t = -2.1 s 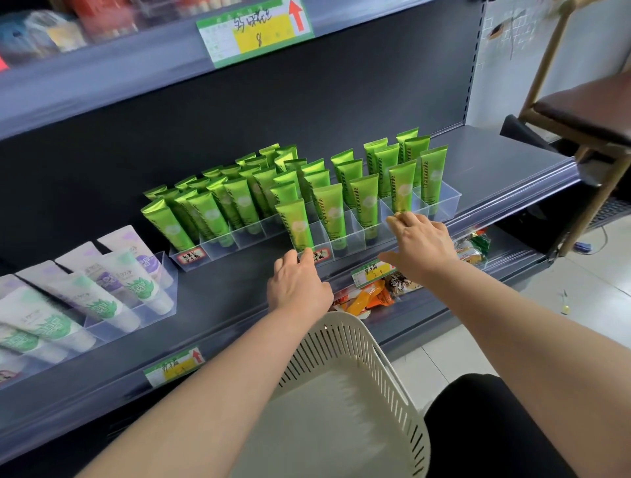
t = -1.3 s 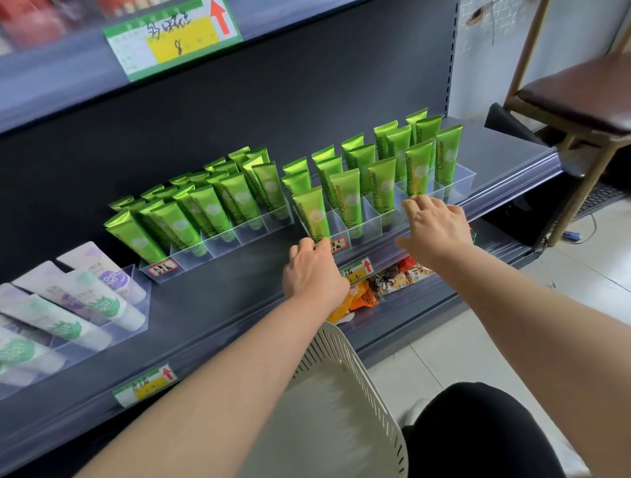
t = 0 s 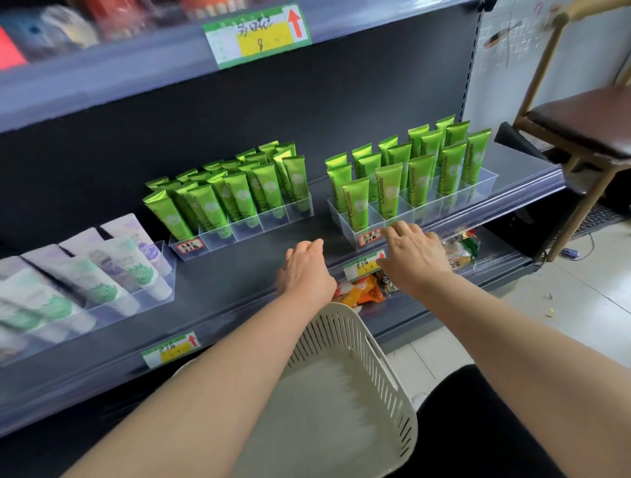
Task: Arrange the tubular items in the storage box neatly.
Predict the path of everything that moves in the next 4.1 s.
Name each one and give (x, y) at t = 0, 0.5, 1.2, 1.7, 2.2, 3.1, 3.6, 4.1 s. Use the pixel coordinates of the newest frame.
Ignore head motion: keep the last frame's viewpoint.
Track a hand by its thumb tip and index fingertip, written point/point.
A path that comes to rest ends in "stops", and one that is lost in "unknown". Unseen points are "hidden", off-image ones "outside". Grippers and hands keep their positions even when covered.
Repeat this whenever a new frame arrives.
clear divided tray of green tubes: (240, 219) (240, 219) (235, 220) (240, 229) (249, 251) (258, 270) stops
left hand: (321, 269)/(317, 232) (223, 260)/(209, 236) (218, 249)/(202, 225) (219, 256)/(207, 242) (224, 285)/(213, 264) (231, 313)/(221, 286) (157, 280)/(170, 278) (149, 225)/(156, 216)
right hand: (375, 255)/(382, 228) (276, 254)/(282, 223) (257, 232)/(269, 203) (260, 239)/(276, 221) (270, 256)/(288, 244) (281, 280)/(299, 263) (258, 274)/(265, 260) (174, 244)/(169, 231)

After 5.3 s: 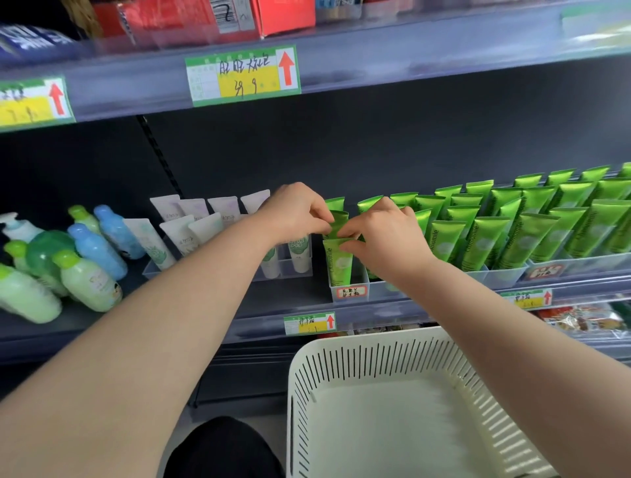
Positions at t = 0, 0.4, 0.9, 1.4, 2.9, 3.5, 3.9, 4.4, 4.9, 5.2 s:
green tube: (402, 267) (402, 267) (396, 273) (397, 270) (398, 258) (398, 258) (398, 259) (397, 259) (380, 261) (378, 259)
left hand: (332, 226)/(335, 222) (331, 209)/(332, 209) (336, 211)/(335, 210) (323, 204)/(326, 200) (367, 197)/(367, 192) (366, 193)/(367, 186) (379, 200)/(380, 201) (384, 194)/(377, 191) (377, 220)/(376, 214) (375, 219)/(376, 216)
right hand: (339, 238)/(336, 228) (375, 219)/(371, 219) (376, 230)/(372, 208) (383, 228)/(379, 208) (404, 233)/(400, 220) (401, 233)/(397, 218) (402, 235)/(398, 221) (401, 231)/(398, 220) (390, 228)/(384, 234) (414, 216)/(408, 217)

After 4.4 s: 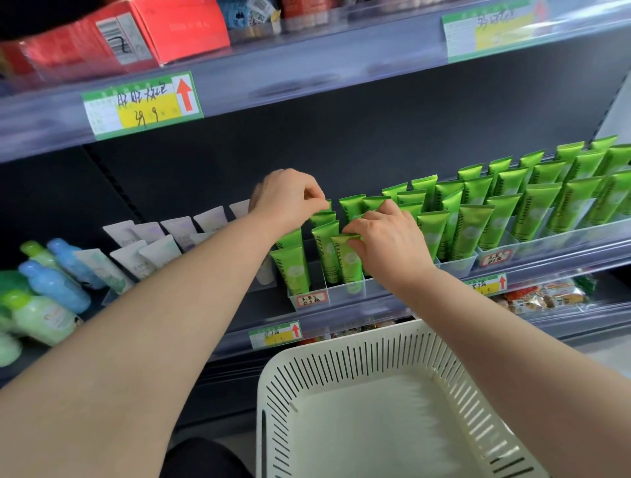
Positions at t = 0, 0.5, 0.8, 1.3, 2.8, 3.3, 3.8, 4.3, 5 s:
green tube: (350, 262) (334, 265) stops
green tube: hidden hidden (385, 265) (390, 250) (373, 255) stops
green tube: (432, 234) (432, 234) hidden hidden hidden hidden hidden (426, 246) (426, 242)
green tube: (327, 246) (325, 233) (327, 232) (327, 232) (327, 232) (327, 232) (327, 232) hidden hidden
green tube: hidden hidden (361, 246) (366, 237) (363, 223) stops
left hand: (328, 200)/(322, 198) (323, 226)/(323, 220) (322, 226)/(323, 222) (360, 209)/(357, 204) (355, 198)/(359, 196) (349, 192)/(351, 187) (346, 192)/(349, 192) (383, 180)/(382, 174) (383, 182)/(386, 181)
right hand: (346, 235)/(345, 224) (334, 234)/(331, 239) (354, 220)/(351, 221) (398, 220)/(390, 209) (401, 209)/(389, 209) (414, 205)/(400, 200) (412, 208)/(401, 202) (425, 212)/(416, 200) (428, 215)/(424, 207)

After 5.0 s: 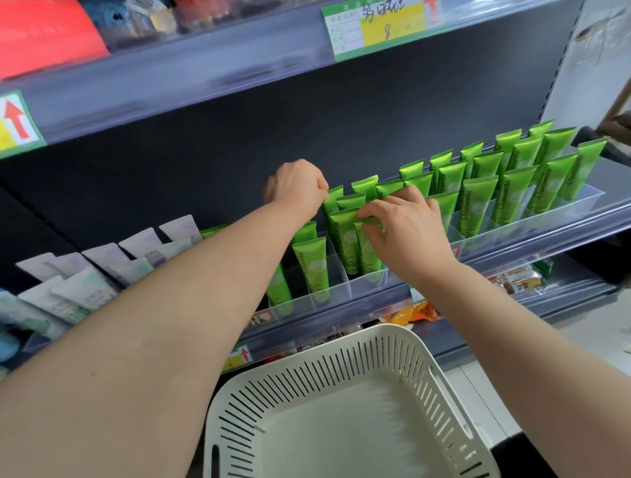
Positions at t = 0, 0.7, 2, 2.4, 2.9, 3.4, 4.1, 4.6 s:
green tube: (370, 248) (366, 250) (355, 255) stops
olive green tube: hidden hidden hidden (410, 234) (410, 236) (409, 236) (393, 245) (393, 242)
green tube: (347, 239) (347, 239) (340, 229) (345, 222) (345, 222) (345, 222) hidden hidden
green tube: hidden hidden hidden (391, 224) (391, 224) (391, 224) (381, 214) (379, 213)
left hand: (321, 188)/(325, 186) (329, 195)/(333, 197) (345, 209)/(340, 207) (360, 191)/(359, 191) (381, 181)/(384, 179) (376, 177)/(376, 178) (382, 190)/(381, 189) (387, 193)/(381, 188)
right hand: (365, 222)/(361, 213) (364, 229)/(362, 221) (358, 223)/(352, 218) (416, 203)/(409, 195) (410, 210)/(408, 197) (420, 215)/(412, 200) (401, 217)/(394, 215) (396, 214)/(394, 205)

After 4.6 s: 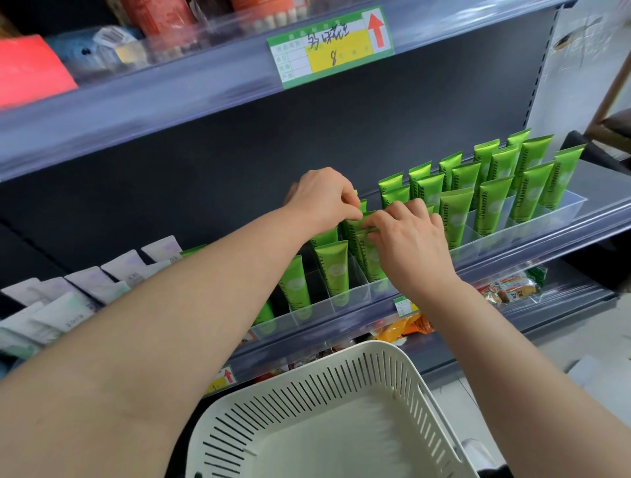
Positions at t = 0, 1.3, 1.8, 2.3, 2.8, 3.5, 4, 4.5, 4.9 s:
clear tray of white and lilac tubes: (104, 328) (107, 346) (128, 337) (131, 348) (131, 363) (134, 370) stops
white tube with green print: hidden (135, 312) (135, 312) (135, 312) (135, 312) (140, 350) (148, 341) (140, 346) (125, 352)
white tube with green print: hidden (43, 371) (43, 371) (43, 371) (43, 371) (43, 371) (43, 371) (88, 363) (102, 357)
white tube with green print: hidden (13, 370) (13, 370) (13, 370) (13, 370) (82, 374) (114, 363) stops
left hand: (363, 209)/(358, 203) (51, 366)/(71, 346) (52, 380)/(66, 357) (50, 400)/(68, 372) (55, 420)/(68, 391) (23, 370)/(48, 357) (76, 315)/(102, 314) (69, 321)/(95, 321) (77, 298)/(96, 302)
right hand: (372, 229)/(371, 220) (139, 366)/(142, 339) (141, 364)/(153, 321) (138, 370)/(157, 329) (145, 387)/(165, 349) (131, 339)/(128, 325) (145, 292)/(156, 290) (157, 292)/(157, 289) (136, 276)/(150, 280)

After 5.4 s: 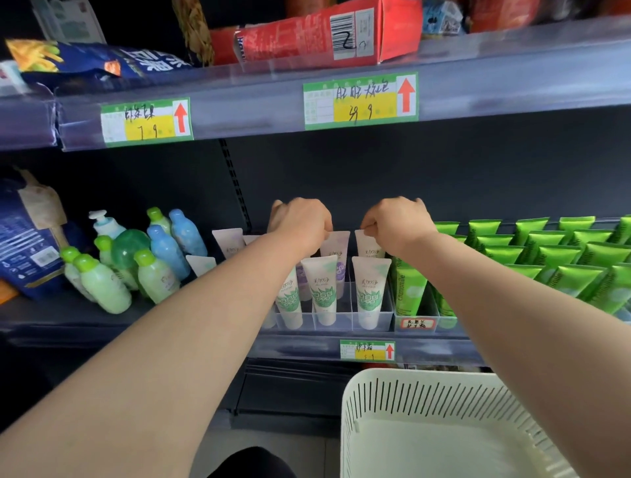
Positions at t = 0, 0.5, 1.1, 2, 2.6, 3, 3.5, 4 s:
white tube with green print: (288, 296) (288, 296) (288, 293) (276, 303) stops
white tube with green print: (241, 275) (241, 275) (241, 275) (246, 297) (242, 296) (244, 296) stops
white tube with green print: (202, 265) (202, 265) (202, 265) (202, 265) (202, 291) (205, 293) (211, 291) (211, 291)
lilac tube: (230, 242) (230, 242) (230, 242) (230, 242) (230, 242) (230, 242) (229, 256) (221, 262)
left hand: (323, 226)/(331, 228) (313, 225)/(322, 225) (285, 266)/(280, 260) (244, 265)/(252, 259) (202, 265)/(207, 262) (206, 270)/(207, 266) (218, 240)/(231, 234) (207, 241)/(222, 238)
right hand: (377, 224)/(361, 224) (366, 223)/(357, 221) (301, 228)/(285, 224) (272, 244)/(261, 241) (238, 256)/(236, 255) (234, 256)/(231, 251) (256, 243)/(245, 244) (251, 250)/(251, 257)

